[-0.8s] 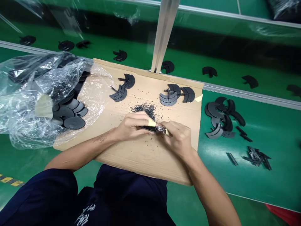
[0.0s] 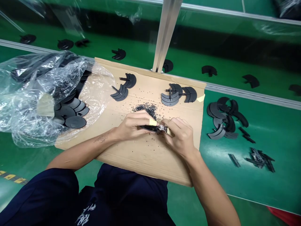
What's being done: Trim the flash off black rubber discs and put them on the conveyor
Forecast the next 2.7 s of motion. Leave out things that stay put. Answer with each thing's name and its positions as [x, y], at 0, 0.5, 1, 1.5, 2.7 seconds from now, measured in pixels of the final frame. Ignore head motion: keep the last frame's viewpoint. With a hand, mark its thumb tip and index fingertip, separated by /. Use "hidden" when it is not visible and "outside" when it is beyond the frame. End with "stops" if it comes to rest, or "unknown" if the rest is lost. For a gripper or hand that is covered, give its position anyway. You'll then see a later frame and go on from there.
small metal cutters with yellow handles: [164, 129] [164, 130] [169, 126] [179, 130] [165, 130]
black rubber disc with fitted curved piece: [149, 127] [149, 128] [149, 121] [151, 121] [155, 130]
left hand: [156, 131]/[159, 127] [156, 133]/[159, 128] [154, 123]/[154, 118] [150, 120]/[156, 118] [153, 128]/[158, 125]
right hand: [165, 125]/[160, 123] [167, 127]/[161, 126] [161, 125]/[160, 122] [167, 124]/[166, 124] [165, 124]/[162, 124]

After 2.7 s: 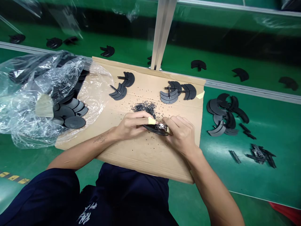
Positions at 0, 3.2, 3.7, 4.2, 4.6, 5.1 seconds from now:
small metal cutters with yellow handles: [164, 127] hidden hidden [168, 116] [165, 133] [172, 126]
black rubber disc with fitted curved piece: [154, 129] [110, 49] stops
black crescent-shaped piece: [54, 43] hidden [68, 31] [80, 10] hidden [165, 139]
left hand: [152, 126]/[157, 123] [78, 43]/[77, 41] [75, 40]/[71, 39] [88, 28]/[93, 30] [146, 115]/[147, 120] [122, 57]/[118, 55]

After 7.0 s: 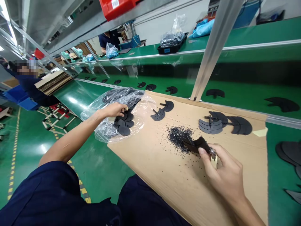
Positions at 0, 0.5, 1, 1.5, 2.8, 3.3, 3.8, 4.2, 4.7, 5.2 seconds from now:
small metal cutters with yellow handles: [214, 157] [214, 150] [215, 151] [216, 151] [203, 154] [200, 156] [202, 160] [202, 162] [201, 160] [202, 163]
black crescent-shaped piece: [198, 145] [198, 141] [199, 142] [200, 143] [190, 146] [188, 147] [186, 150] stops
black oval rubber disc: [126, 113] [176, 114] [184, 135] [175, 127] [177, 141] [178, 143] [181, 150] stops
left hand: [122, 115]/[124, 112] [174, 113]/[173, 116] [183, 133]/[182, 134] [175, 118]/[178, 123] [183, 133]/[181, 138] [183, 136]/[179, 138] [187, 152]/[186, 146] [185, 151]/[185, 145] [186, 152]/[184, 145] [185, 152]/[189, 145]
right hand: [201, 147]/[201, 150] [197, 141]/[206, 147] unknown

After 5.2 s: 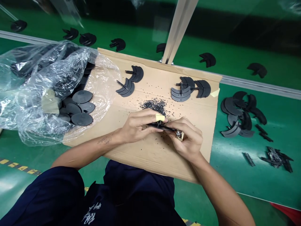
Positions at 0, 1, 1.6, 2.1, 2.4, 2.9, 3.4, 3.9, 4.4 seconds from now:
small metal cutters with yellow handles: [180, 134] [185, 133] [190, 127] [173, 125] [172, 125] [172, 127] [175, 122] [173, 127] [170, 129]
black crescent-shaped piece: [162, 126] [159, 133] [157, 120] [155, 121] [155, 122] [155, 125] [153, 116] [157, 125] [157, 128]
black oval rubber disc: [159, 127] [159, 136] [158, 124] [154, 123] [154, 124] [154, 127] [153, 118] [157, 127] [157, 131]
left hand: [164, 129]/[168, 121] [164, 131]/[165, 131] [165, 127]/[166, 118] [162, 125]/[167, 120] [162, 124]/[167, 120] [162, 126]/[168, 123] [158, 119]/[161, 113] [161, 124]/[158, 125] [162, 131]/[157, 128]
right hand: [166, 129]/[164, 126] [168, 131]/[167, 129] [169, 128]/[175, 115] [172, 126]/[168, 116] [172, 125]/[170, 117] [172, 127]/[168, 119] [175, 123]/[172, 118] [173, 126]/[168, 118] [172, 127]/[167, 120]

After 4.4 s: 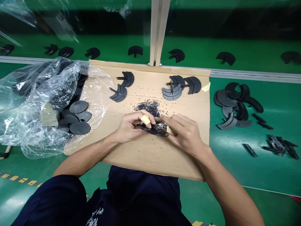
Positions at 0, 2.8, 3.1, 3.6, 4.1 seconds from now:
small metal cutters with yellow handles: [163, 127] [178, 113] [168, 116] [176, 122] [179, 122]
black crescent-shaped piece: [153, 129] [47, 46] stops
black oval rubber disc: [153, 131] [47, 47] stops
black crescent-shaped piece: [7, 49] [3, 5] hidden [151, 129] [165, 129]
left hand: [154, 130]/[149, 128] [22, 10]/[21, 15] [45, 31]/[42, 21] [151, 115]/[156, 108] [83, 101]/[83, 100]
right hand: [165, 126]/[160, 120] [173, 112]/[168, 104] [161, 115]/[159, 108] [159, 119]/[164, 121] [164, 119]/[173, 124]

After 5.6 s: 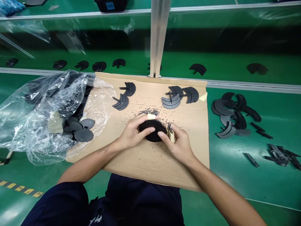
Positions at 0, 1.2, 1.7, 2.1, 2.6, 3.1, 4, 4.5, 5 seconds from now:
small metal cutters with yellow handles: [171, 132] [174, 139] [171, 140] [171, 141] [173, 140] [163, 133] [165, 131] [168, 133] [181, 138]
black crescent-shaped piece: [160, 130] [154, 132] [154, 134] [154, 134] [151, 133] [149, 133] [151, 135] [151, 133] [151, 131]
left hand: [156, 128]/[158, 117] [157, 136]/[161, 126] [156, 137]/[160, 127] [156, 137]/[161, 128] [158, 139]/[161, 130] [158, 139]/[159, 130] [160, 141]/[160, 133] [153, 128]/[152, 117] [157, 135]/[157, 127]
right hand: [158, 130]/[160, 131] [165, 134]/[160, 133] [164, 135]/[159, 134] [163, 136]/[158, 135] [160, 137]/[158, 134] [164, 131]/[159, 128] [169, 128]/[165, 128] [162, 131]/[160, 126] [168, 132]/[167, 131]

